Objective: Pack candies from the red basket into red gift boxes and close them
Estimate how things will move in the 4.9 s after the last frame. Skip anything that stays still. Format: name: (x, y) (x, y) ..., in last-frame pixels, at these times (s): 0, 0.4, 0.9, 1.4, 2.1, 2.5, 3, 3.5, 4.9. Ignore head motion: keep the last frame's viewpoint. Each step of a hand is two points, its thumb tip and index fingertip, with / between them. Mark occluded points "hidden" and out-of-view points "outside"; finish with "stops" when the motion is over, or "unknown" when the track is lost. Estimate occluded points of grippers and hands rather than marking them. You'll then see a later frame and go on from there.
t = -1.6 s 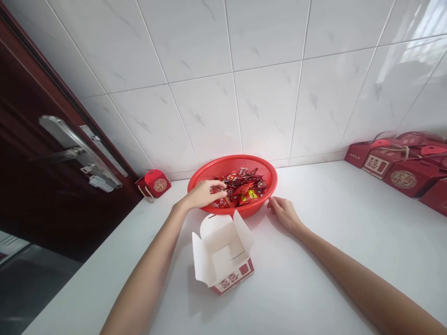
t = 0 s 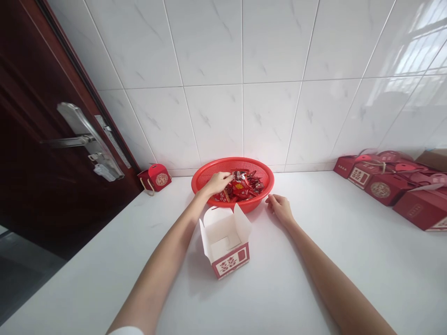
red LOVE candy packet: (240, 184) (240, 185) (240, 180) (247, 169) (244, 173) (243, 172) (239, 170) stops
left hand: (236, 176)/(227, 183) (237, 182)/(227, 188) (236, 179)/(230, 187) (225, 169)/(218, 176) (225, 170)/(216, 177) (232, 170)/(222, 180) (238, 173)/(230, 183) (240, 177)/(236, 176) (236, 169)/(232, 175)
right hand: (264, 196)/(264, 199) (266, 192)/(266, 200) (246, 174)/(249, 178) (251, 164)/(253, 169) (249, 165)/(250, 170) (246, 163)/(250, 169) (241, 164)/(246, 171) (237, 169)/(243, 168) (238, 169)/(241, 169)

